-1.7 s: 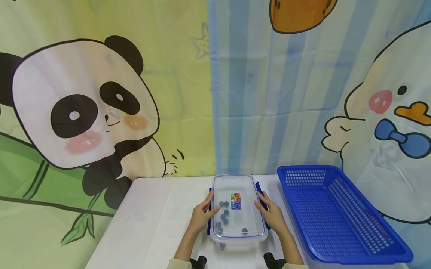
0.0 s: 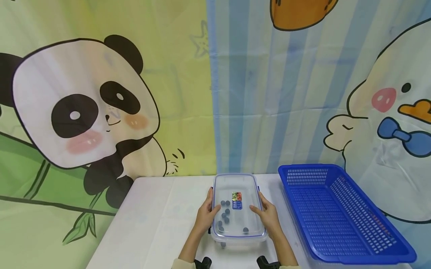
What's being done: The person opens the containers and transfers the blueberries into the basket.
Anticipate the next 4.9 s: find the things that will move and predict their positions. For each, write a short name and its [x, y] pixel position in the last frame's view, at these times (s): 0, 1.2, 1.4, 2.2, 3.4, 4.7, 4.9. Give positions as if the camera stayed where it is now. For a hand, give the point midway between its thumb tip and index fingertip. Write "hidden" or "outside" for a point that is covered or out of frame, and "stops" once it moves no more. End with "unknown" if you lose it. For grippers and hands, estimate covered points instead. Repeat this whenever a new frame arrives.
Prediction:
clear plastic lid with blue seal and label: [238, 205] [236, 202] [231, 196] [161, 210] [162, 219] stops
left hand: [214, 198] [213, 194] [205, 189] [139, 204] [142, 214] [174, 193] [206, 197]
right hand: [254, 199] [254, 196] [249, 190] [180, 203] [179, 213] [238, 186] [255, 193]

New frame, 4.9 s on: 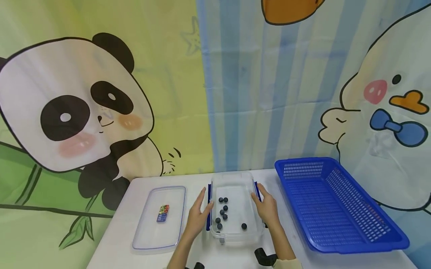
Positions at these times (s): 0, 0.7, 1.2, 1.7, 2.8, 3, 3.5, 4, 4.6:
blueberry: [222, 241] [222, 241] [222, 241] [222, 241] [222, 241] [222, 239] [222, 238] [223, 230] [281, 176]
right hand: [253, 189] [256, 196] [249, 191] [222, 226] [221, 234] [221, 234] [221, 235] [220, 227] [280, 174]

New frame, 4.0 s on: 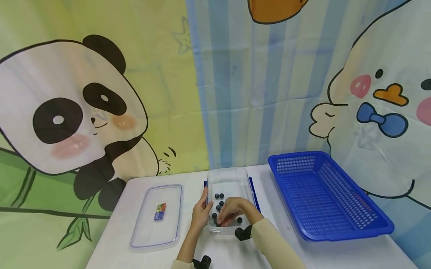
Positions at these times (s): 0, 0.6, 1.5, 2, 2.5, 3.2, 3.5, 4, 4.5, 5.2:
blueberry: [219, 225] [274, 171] [291, 189] [290, 190] hidden hidden hidden hidden hidden hidden
right hand: [216, 223] [273, 169] [293, 191] [292, 191] [289, 168] [216, 213] [213, 222] [213, 227] [214, 231] [214, 224]

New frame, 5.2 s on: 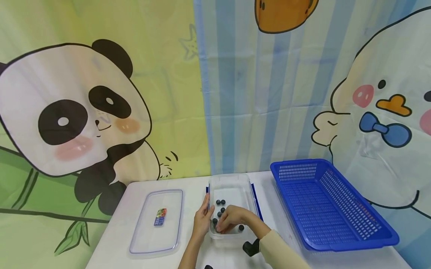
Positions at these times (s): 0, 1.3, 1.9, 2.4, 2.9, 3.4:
blueberry: [218, 231] [301, 208] hidden hidden hidden hidden
right hand: [216, 230] [303, 207] [294, 193] [229, 203] [215, 222] [214, 225]

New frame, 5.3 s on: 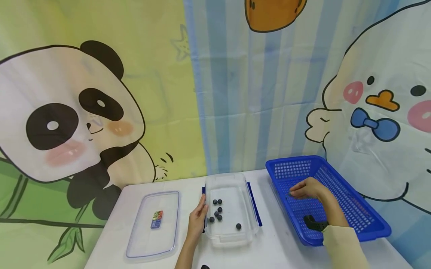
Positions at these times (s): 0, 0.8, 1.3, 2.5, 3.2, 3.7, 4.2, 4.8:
blueberry: [290, 194] [295, 212] hidden hidden hidden hidden hidden hidden
blueberry: [238, 226] [238, 226] [238, 226] [238, 226] [241, 234] [240, 235] [236, 228] [259, 187]
right hand: [288, 195] [297, 210] [259, 194] [235, 226] [237, 235] [237, 237] [232, 227] [257, 186]

